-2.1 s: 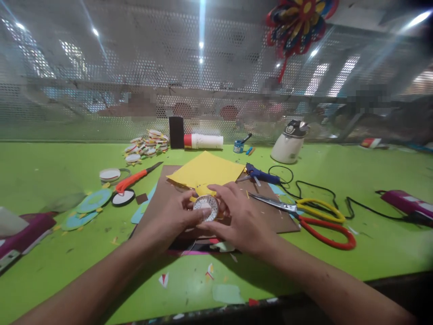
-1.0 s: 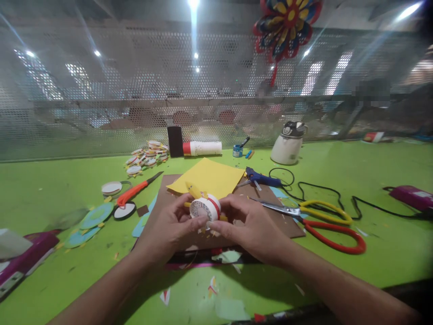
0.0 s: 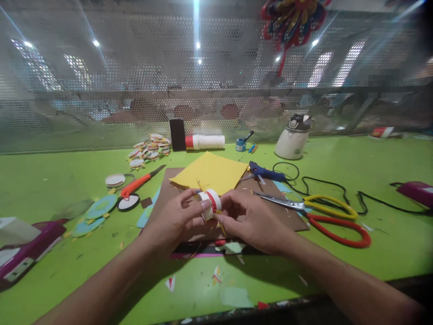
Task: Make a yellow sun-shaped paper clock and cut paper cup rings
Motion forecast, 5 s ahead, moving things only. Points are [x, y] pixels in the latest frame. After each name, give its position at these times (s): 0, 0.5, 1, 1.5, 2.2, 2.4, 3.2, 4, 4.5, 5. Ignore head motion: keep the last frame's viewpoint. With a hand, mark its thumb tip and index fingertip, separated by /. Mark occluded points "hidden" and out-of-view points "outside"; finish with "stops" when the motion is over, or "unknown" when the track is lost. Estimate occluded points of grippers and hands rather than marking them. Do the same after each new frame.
white and red paper cup craft with yellow tabs: [210, 203] [209, 206] [210, 209] [212, 211] [212, 213] [212, 212] [209, 208] [209, 208] [213, 206] [213, 207]
left hand: [216, 202]/[210, 192] [211, 201]/[207, 191] [212, 202]/[221, 200] [215, 203]/[225, 205] [218, 205]/[223, 207] [218, 205]/[222, 205] [213, 198]/[214, 206] [215, 202]/[219, 201] [220, 210]/[222, 205] [220, 208]/[222, 205]
right hand: [217, 217]/[216, 214] [218, 222]/[219, 217] [213, 221]/[221, 221] [218, 224]/[219, 225] [219, 226]/[219, 225] [220, 227]/[218, 225] [213, 220]/[221, 214] [215, 213]/[220, 223] [219, 213]/[223, 221] [218, 215]/[224, 222]

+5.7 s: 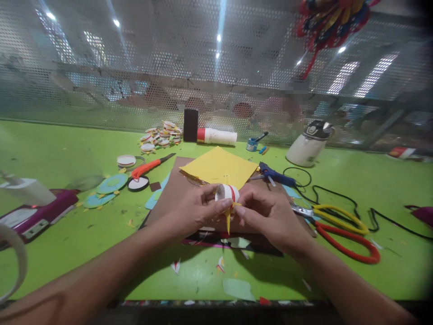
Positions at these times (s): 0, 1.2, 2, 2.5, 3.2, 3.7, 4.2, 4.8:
white and red paper cup craft with yellow tabs: [228, 197] [221, 192] [220, 192] [227, 192] [230, 192] [233, 196] stops
left hand: [237, 199]/[239, 200] [226, 190]/[230, 185] [228, 193]/[216, 177] [225, 190]/[225, 186] [225, 195]/[224, 187] [230, 201]/[233, 191] [228, 204]/[230, 195] [225, 206]/[230, 192]
right hand: [235, 208]/[240, 216] [237, 203]/[238, 202] [225, 199]/[223, 199] [234, 203]/[230, 196] [238, 208]/[232, 194] [244, 199]/[240, 187] [247, 204]/[245, 188] [247, 209]/[245, 190]

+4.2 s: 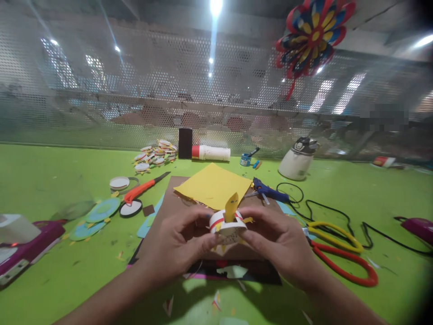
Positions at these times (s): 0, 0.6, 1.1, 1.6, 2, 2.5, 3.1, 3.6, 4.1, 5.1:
white and red paper cup craft with yellow tabs: [227, 226] [227, 225] [227, 229] [227, 231] [227, 229] [229, 226] [224, 229] [218, 227] [217, 221] [225, 228]
left hand: [220, 235]/[222, 224] [217, 237]/[223, 221] [217, 229]/[222, 215] [221, 231]/[225, 216] [220, 230]/[222, 216] [225, 226]/[223, 209] [235, 246]/[227, 208] [223, 232]/[220, 214] [223, 233]/[221, 209] [228, 244]/[224, 217]
right hand: [240, 233]/[236, 218] [239, 239]/[236, 219] [235, 244]/[238, 234] [229, 246]/[237, 241] [231, 245]/[239, 241] [227, 241]/[238, 237] [223, 245]/[234, 242] [221, 249]/[225, 242] [237, 233]/[234, 230] [225, 243]/[228, 225]

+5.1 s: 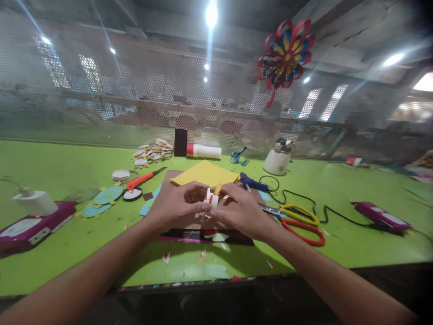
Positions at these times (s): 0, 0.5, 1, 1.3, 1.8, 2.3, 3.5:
right hand: [211, 210]/[213, 198] [211, 214]/[211, 204] [213, 216]/[210, 196] [213, 215]/[211, 197] [213, 214]/[211, 194] [265, 205]/[260, 199] unknown

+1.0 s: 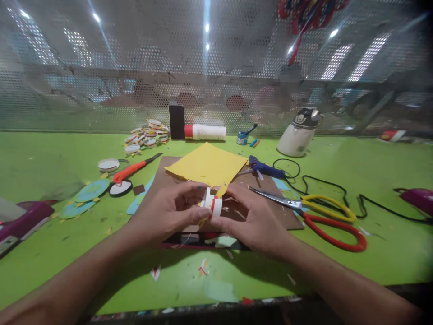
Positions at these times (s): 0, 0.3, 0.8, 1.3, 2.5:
right hand: [212, 223]/[209, 195] [212, 222]/[210, 196] [212, 221]/[210, 191] [286, 204]/[277, 194] unknown

